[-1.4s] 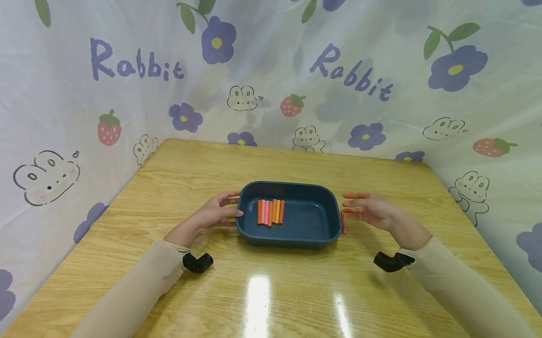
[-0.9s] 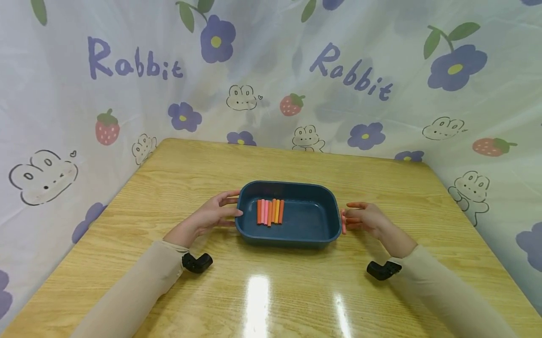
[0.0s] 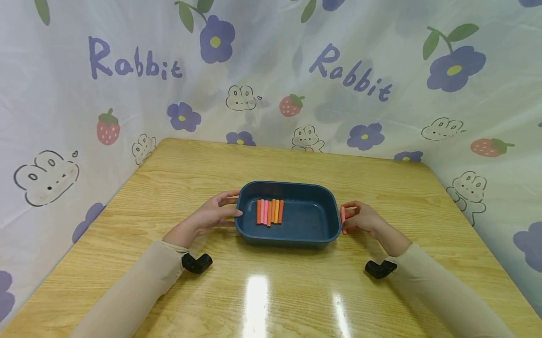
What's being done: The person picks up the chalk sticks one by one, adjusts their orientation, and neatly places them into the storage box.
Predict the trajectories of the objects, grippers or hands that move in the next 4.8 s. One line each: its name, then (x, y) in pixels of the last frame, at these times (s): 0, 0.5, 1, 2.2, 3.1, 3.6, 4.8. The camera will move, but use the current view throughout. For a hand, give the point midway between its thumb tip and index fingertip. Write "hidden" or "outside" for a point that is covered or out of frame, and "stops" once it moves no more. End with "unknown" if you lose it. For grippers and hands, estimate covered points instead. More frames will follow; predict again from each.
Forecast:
pink chalk stick: (343, 219) (347, 215) (348, 204) (326, 191) (297, 192) (289, 201) (283, 211)
right hand: (334, 217) (340, 210) (344, 200) (318, 189) (288, 190) (279, 203) (276, 202)

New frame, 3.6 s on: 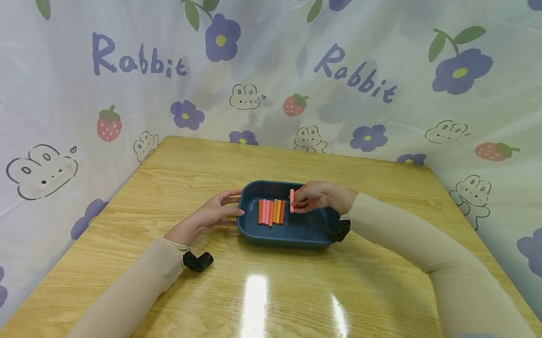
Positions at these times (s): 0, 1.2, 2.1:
pink chalk stick: (292, 201) (285, 211) (287, 212)
right hand: (282, 203) (278, 202) (295, 189)

